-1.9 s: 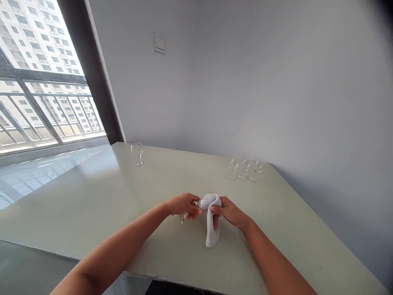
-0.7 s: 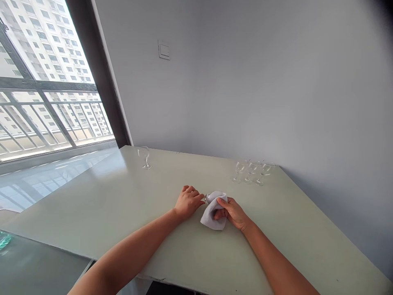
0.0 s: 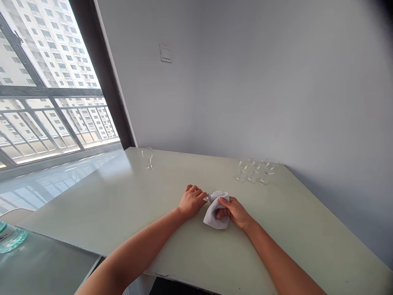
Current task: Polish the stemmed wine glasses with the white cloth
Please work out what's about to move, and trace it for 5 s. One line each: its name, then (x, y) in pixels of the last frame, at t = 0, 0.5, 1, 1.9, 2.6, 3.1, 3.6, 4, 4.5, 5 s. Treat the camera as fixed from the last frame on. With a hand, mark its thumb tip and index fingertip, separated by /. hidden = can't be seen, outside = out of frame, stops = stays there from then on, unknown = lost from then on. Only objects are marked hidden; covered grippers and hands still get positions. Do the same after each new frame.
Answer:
white cloth: (216, 211) (215, 209) (214, 211) (217, 207) (220, 198) (221, 183) (218, 186) (215, 187) (210, 195) (202, 207)
stemmed wine glass: (209, 198) (209, 197) (210, 199) (211, 198) (208, 199) (205, 190) (211, 192) (208, 184) (212, 181) (195, 184)
left hand: (205, 200)/(206, 197) (205, 199)/(206, 195) (207, 201)/(206, 198) (207, 202)/(205, 204) (202, 202)/(204, 209) (203, 196)/(204, 200) (203, 199)/(205, 203) (202, 195)/(205, 191) (202, 197)/(207, 193) (201, 189)/(199, 183)
right hand: (220, 198)/(216, 204) (219, 198)/(216, 203) (215, 201)/(213, 204) (216, 211)/(214, 207) (220, 206)/(217, 201) (221, 197)/(219, 189) (218, 174)/(219, 182) (217, 182)/(214, 183) (208, 191)/(204, 191) (202, 196)/(201, 200)

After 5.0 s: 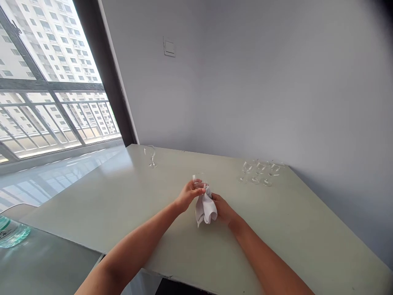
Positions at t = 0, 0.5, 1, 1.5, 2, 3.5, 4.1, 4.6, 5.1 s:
white cloth: (206, 208) (203, 197) (200, 204) (195, 222) (195, 222) (206, 218) (227, 202) (213, 206) (210, 208)
stemmed wine glass: (200, 184) (192, 183) (189, 177) (194, 180) (233, 171) stops
stemmed wine glass: (150, 156) (150, 156) (150, 156) (150, 156) (150, 156) (152, 158) (197, 176) (202, 197) (209, 199)
left hand: (206, 190)/(203, 183) (197, 180)/(196, 184) (196, 179)/(192, 176) (202, 186)/(194, 175) (205, 196)/(200, 182) (159, 159)/(152, 157) (197, 186)/(194, 177) (202, 200)/(202, 188) (208, 204)/(209, 192)
right hand: (206, 197)/(204, 201) (209, 201)/(205, 197) (202, 198)/(199, 199) (201, 192)/(203, 194) (229, 179)/(231, 185) (214, 200)/(219, 205) (237, 189)/(236, 191) (210, 210)/(208, 208) (214, 203)/(209, 203)

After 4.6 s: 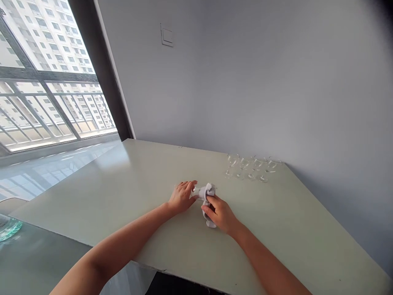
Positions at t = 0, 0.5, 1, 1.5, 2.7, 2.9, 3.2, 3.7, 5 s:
white cloth: (209, 202) (206, 204) (202, 211) (202, 217) (205, 209) (215, 197) (203, 191) (212, 192) (204, 200)
stemmed wine glass: (198, 193) (205, 194) (195, 202) (195, 208) (196, 200) (195, 193) (194, 195) (206, 188) (187, 181)
left hand: (197, 196)/(198, 184) (203, 200)/(205, 188) (199, 200)/(193, 205) (197, 205)/(190, 215) (195, 200)/(189, 207) (192, 192)/(190, 200) (194, 200)/(188, 203) (203, 194)/(205, 190) (194, 182)/(196, 187)
right hand: (205, 206)/(203, 204) (209, 199)/(204, 199) (204, 216)/(201, 217) (207, 220)/(202, 218) (208, 211)/(201, 205) (220, 194)/(214, 187) (204, 207)/(199, 194) (223, 187)/(214, 185) (209, 208)/(205, 210)

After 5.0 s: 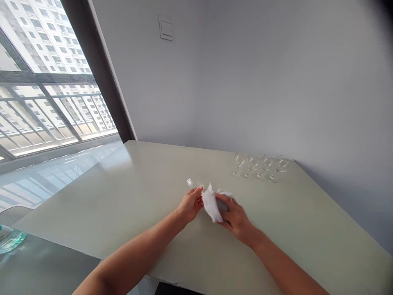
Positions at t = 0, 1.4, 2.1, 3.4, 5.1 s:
white cloth: (213, 204) (215, 219) (208, 231) (205, 228) (206, 205)
stemmed wine glass: (195, 188) (190, 186) (197, 185) (227, 165) (227, 165)
left hand: (202, 187)/(204, 191) (202, 191)/(198, 188) (206, 194)/(200, 184) (200, 208)/(200, 205) (218, 229)/(213, 204)
right hand: (220, 215)/(215, 217) (215, 206)/(212, 208) (202, 195)/(200, 197) (219, 258)/(217, 247) (239, 219)/(235, 219)

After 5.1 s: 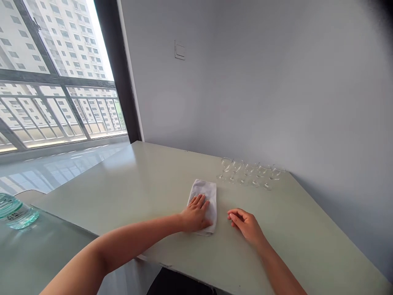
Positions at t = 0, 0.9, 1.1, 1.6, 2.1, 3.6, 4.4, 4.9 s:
white cloth: (203, 203) (162, 160) (137, 163) (101, 182) (181, 200) (339, 255) (228, 217) (205, 207)
left hand: (212, 224)/(209, 202) (171, 163)/(168, 158) (147, 164)/(144, 161) (112, 188)/(112, 181) (191, 218)/(192, 202) (188, 202)/(185, 193) (191, 209)/(192, 200) (211, 176)/(212, 171)

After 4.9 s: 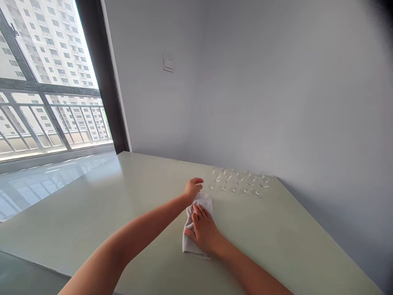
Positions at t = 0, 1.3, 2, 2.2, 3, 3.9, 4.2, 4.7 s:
white cloth: (198, 223) (190, 236) (192, 242) (190, 243) (192, 243) (195, 246) stops
stemmed wine glass: (226, 180) (226, 180) (226, 180) (226, 180) (172, 170) (138, 171) stops
stemmed wine glass: (216, 179) (140, 164) (147, 161) stops
left hand: (202, 187)/(204, 182) (144, 167)/(142, 167) (199, 183)/(199, 177) (228, 187)/(222, 176) (178, 175)/(176, 173) (141, 185)/(136, 180) (151, 188)/(148, 180) (152, 188)/(150, 181)
right hand: (188, 229)/(191, 215) (183, 245)/(188, 244) (182, 245)/(187, 243) (182, 245)/(188, 243) (184, 240)/(189, 243) (193, 221)/(194, 224) (236, 191)/(240, 189) (230, 184)/(229, 183)

